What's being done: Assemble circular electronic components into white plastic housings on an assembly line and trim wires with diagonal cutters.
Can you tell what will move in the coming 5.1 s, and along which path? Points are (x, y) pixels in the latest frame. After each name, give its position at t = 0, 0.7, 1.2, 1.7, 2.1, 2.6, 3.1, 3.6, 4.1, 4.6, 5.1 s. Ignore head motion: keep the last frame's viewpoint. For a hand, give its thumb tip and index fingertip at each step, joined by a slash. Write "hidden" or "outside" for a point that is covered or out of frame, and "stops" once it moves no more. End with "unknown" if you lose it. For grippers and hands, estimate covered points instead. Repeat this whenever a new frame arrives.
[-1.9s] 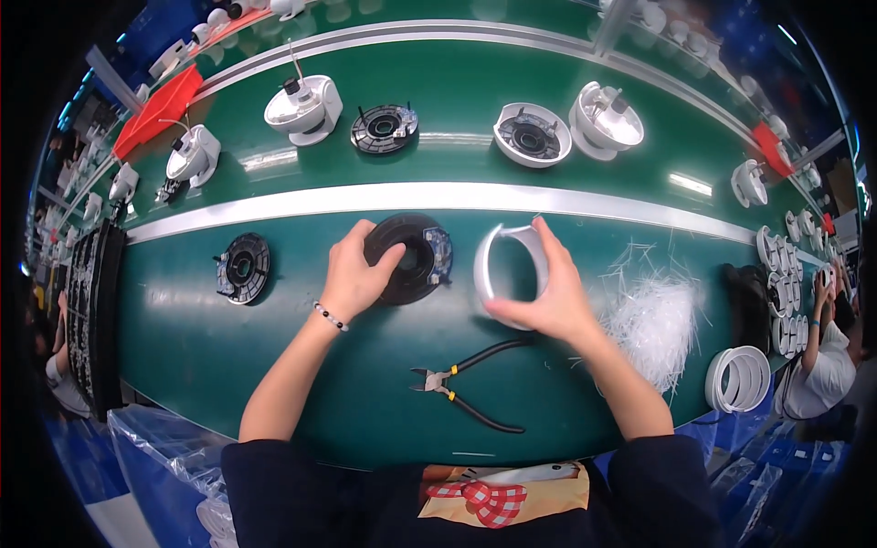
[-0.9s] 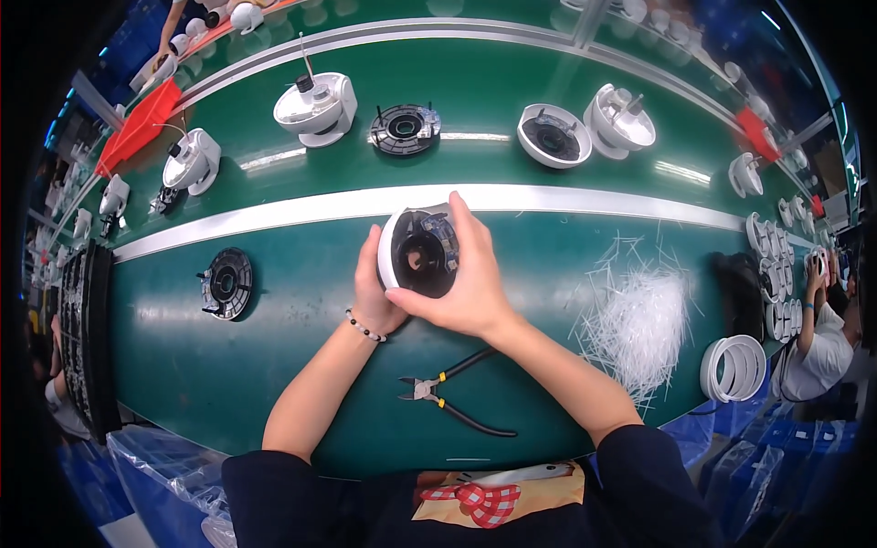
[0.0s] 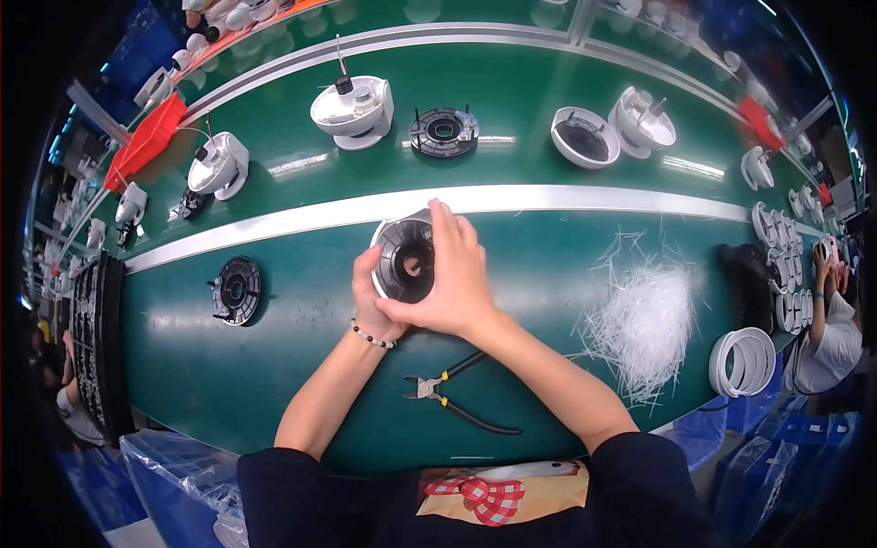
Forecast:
black round disc with circuit board: (408, 260) (469, 290) (475, 291) (464, 238) (437, 200) (363, 156) (373, 155) (402, 140) (454, 157) (477, 165) (512, 209)
white plastic ring: (408, 259) (452, 296) (476, 295) (464, 245) (438, 200) (364, 156) (373, 155) (402, 140) (456, 159) (479, 169) (515, 211)
black round disc with circuit board: (444, 133) (444, 133) (444, 133) (444, 133) (444, 133) (550, 133) (380, 331) (347, 339) stops
left hand: (374, 242)/(419, 228) (442, 318)/(439, 269) (452, 290)/(454, 265) (410, 259)/(420, 231) (367, 218)/(388, 197) (313, 169)/(331, 175) (352, 162)/(361, 172) (382, 162)/(376, 150) (425, 190)/(419, 161) (441, 205)/(435, 162) (474, 225)/(481, 185)
right hand: (392, 301)/(443, 202) (493, 267)/(483, 255) (476, 215)/(491, 243) (521, 195)/(497, 222) (484, 217)/(504, 191) (550, 158)/(549, 152) (404, 365)/(403, 356) (450, 175)/(449, 188) (490, 177)/(486, 211) (505, 190)/(492, 207) (497, 137)/(509, 173)

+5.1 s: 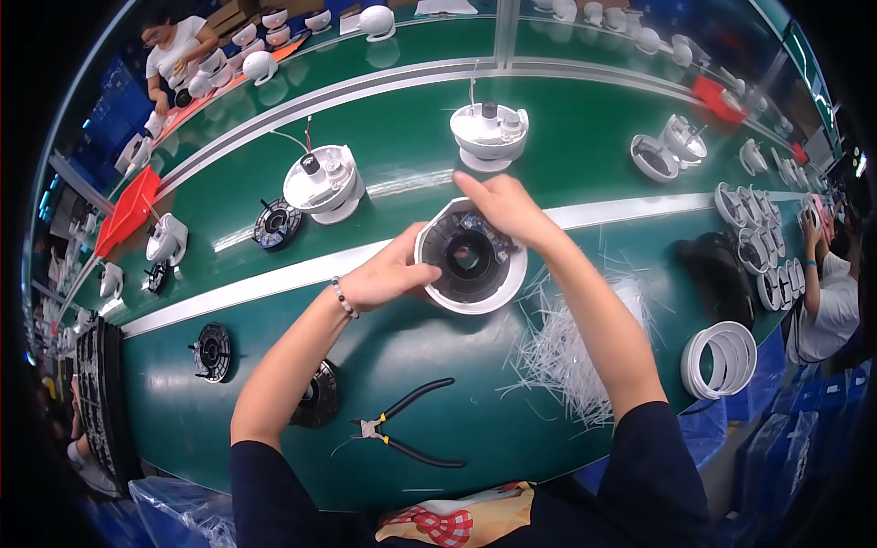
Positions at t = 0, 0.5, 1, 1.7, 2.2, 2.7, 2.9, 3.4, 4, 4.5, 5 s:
black round disc with circuit board: (467, 255) (439, 169) (455, 157) stops
white plastic ring: (470, 256) (439, 169) (456, 157) stops
black and yellow diagonal cutters: (382, 429) (382, 429) (382, 429) (565, 335) (436, 282) (420, 274) (412, 278) (612, 181) (462, 272) (438, 333) (509, 405)
white housing with motor and wires: (489, 136) (489, 136) (489, 136) (450, 251) (425, 316) (425, 316) (425, 316) (425, 316) (252, 191) (236, 195) (236, 195)
black round disc with circuit board: (277, 225) (277, 225) (277, 225) (277, 225) (277, 225) (277, 225) (277, 225) (277, 225) (277, 225) (333, 208) (188, 343)
left hand: (440, 273)/(447, 231) (418, 176)/(419, 176) (520, 136)/(498, 149) (415, 264)/(415, 247) (389, 294)/(385, 253) (382, 273)/(382, 264) (377, 272)/(376, 269) (356, 244)/(335, 186) (242, 200)/(256, 197) (337, 204)/(325, 180) (262, 277)/(272, 250)
right hand: (457, 179)/(477, 214) (444, 435)/(419, 349) (421, 467)/(405, 391) (601, 359)/(602, 312) (520, 300)/(487, 245) (504, 291)/(472, 242) (493, 285)/(478, 262) (644, 261)/(636, 154) (543, 326)/(531, 247) (518, 382)/(515, 312) (551, 446)/(574, 382)

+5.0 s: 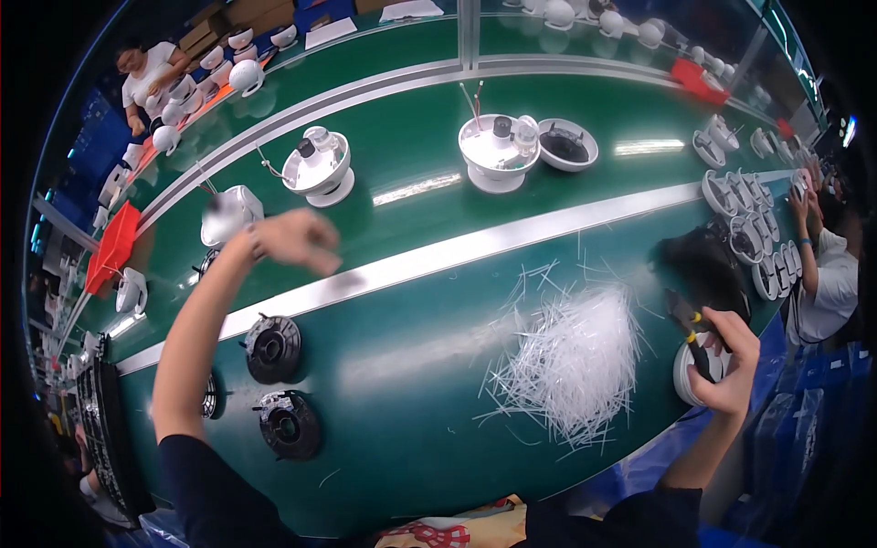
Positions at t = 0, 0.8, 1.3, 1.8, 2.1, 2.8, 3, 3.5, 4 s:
black and yellow diagonal cutters: (692, 326) (518, 331) (415, 346) (417, 392) (575, 367) (443, 387) (303, 235) (271, 168) (268, 175)
white housing with motor and wires: (499, 151) (417, 339) (383, 377) (351, 371) (322, 289) (405, 171) stops
left hand: (329, 274)/(333, 245) (380, 327)/(406, 301) (352, 366)/(382, 342) (329, 361)/(353, 329) (333, 334)/(333, 271) (268, 198)/(275, 180) (224, 204)/(230, 185) (261, 186)/(261, 183) (268, 166)/(263, 171)
right hand: (696, 371)/(706, 311) (591, 373)/(571, 306) (501, 371)/(464, 321) (523, 415)/(494, 350) (557, 421)/(602, 316) (487, 428)/(491, 359) (395, 263)/(352, 191) (314, 165)/(288, 138) (304, 169)/(285, 145)

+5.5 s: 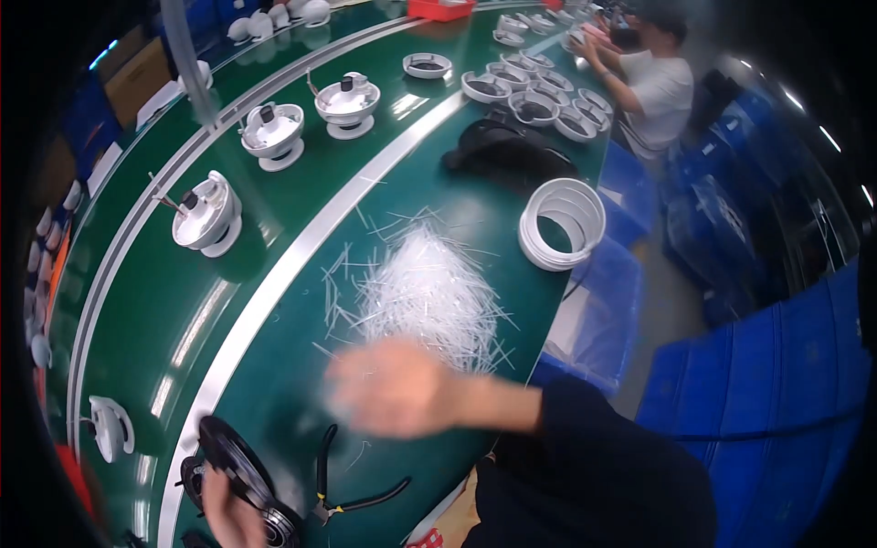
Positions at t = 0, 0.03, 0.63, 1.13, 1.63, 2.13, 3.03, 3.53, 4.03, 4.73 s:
black round disc with circuit board: (197, 481) (197, 481) (197, 481) (197, 481) outside outside stops
black round disc with circuit board: (237, 462) (258, 484) (299, 467) (238, 408) (199, 491) (181, 465) (203, 468) (204, 464) (202, 461) (159, 413)
white plastic ring: (566, 215) (566, 215) (570, 195) (185, 421) (208, 461) (229, 460) (191, 476) (197, 470) (196, 466) (160, 412)
left hand: (213, 455)/(215, 428) (232, 478)/(232, 450) (271, 483)/(268, 462) (216, 437)/(205, 423) (196, 513)/(187, 511) (173, 490)/(161, 477) (166, 499)/(173, 454) (174, 494)/(173, 457) (173, 496)/(175, 451) (137, 435)/(141, 416)
right hand: (386, 432)/(359, 399) (413, 358)/(396, 326) (580, 150)/(572, 141) (201, 338)/(171, 349) (239, 457)/(227, 460) (290, 480)/(230, 486) (232, 512)/(157, 423) (232, 519)/(163, 429) (221, 514)/(153, 435) (342, 535)/(262, 497)

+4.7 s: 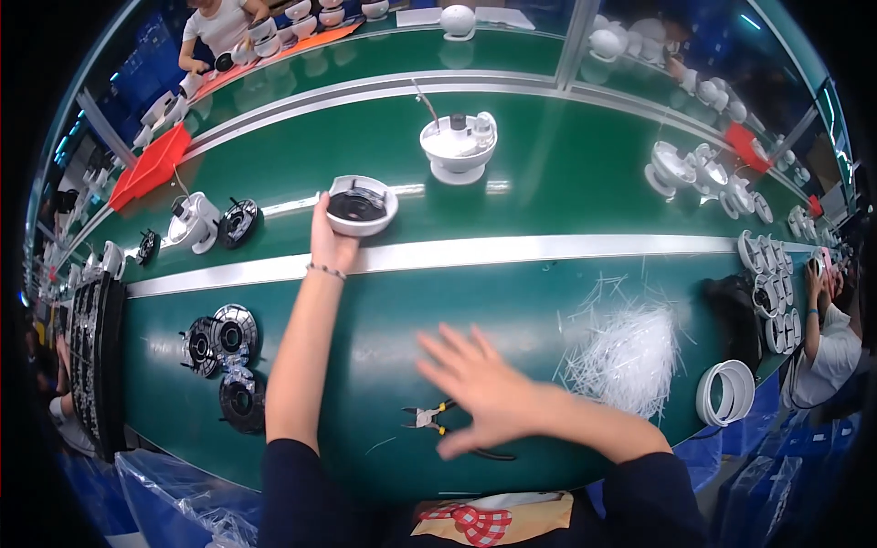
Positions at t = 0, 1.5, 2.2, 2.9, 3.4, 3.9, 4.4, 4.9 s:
black and yellow diagonal cutters: (438, 418) (534, 304) (566, 279) (642, 302) (585, 363) (427, 390) (372, 424) (372, 424)
black round disc with circuit board: (358, 207) (488, 187) stops
white plastic ring: (360, 207) (488, 187) stops
white housing with motor and wires: (458, 147) (500, 341) (490, 329) (514, 270) (556, 186) stops
black round disc with circuit board: (238, 222) (238, 222) (238, 222) (238, 222) (238, 222) (345, 210) (369, 228) (379, 226)
white plastic ring: hidden hidden hidden hidden hidden (698, 373) (687, 379) (557, 289)
left hand: (324, 197)/(343, 192) (461, 337)/(461, 315) (441, 276)/(445, 277) (486, 260)/(496, 265) (454, 212)/(449, 208) (323, 216)/(322, 187) (346, 219)/(336, 199) (345, 231)/(343, 210)
right hand: (446, 440)/(425, 354) (583, 335)/(549, 285) (604, 305)/(581, 263) (645, 339)/(644, 278) (594, 395)/(587, 348) (441, 444)/(421, 415) (709, 385)/(719, 384) (598, 312)/(605, 267)

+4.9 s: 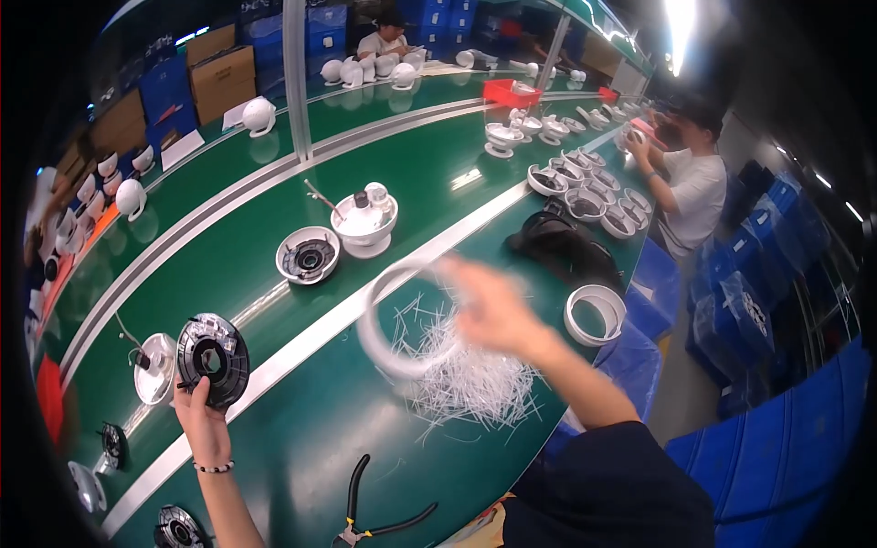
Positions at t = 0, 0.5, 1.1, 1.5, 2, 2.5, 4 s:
black round disc with circuit board: (212, 360) (194, 385) (189, 393) (199, 393) (223, 399) (235, 424) (182, 463)
white plastic ring: (415, 318) (313, 423) (316, 443) (309, 409) (258, 363) (236, 416) (188, 458)
left hand: (202, 378)/(192, 358) (184, 406)/(174, 382) (204, 399)/(184, 378) (209, 400)/(191, 381) (239, 401)/(215, 375) (203, 418)/(237, 387) (175, 461)/(184, 437)
right hand: (469, 314)/(448, 268) (332, 435)/(304, 385) (360, 473)/(285, 420) (360, 443)/(281, 387) (272, 417)/(266, 310) (281, 471)/(229, 348) (205, 499)/(174, 415)

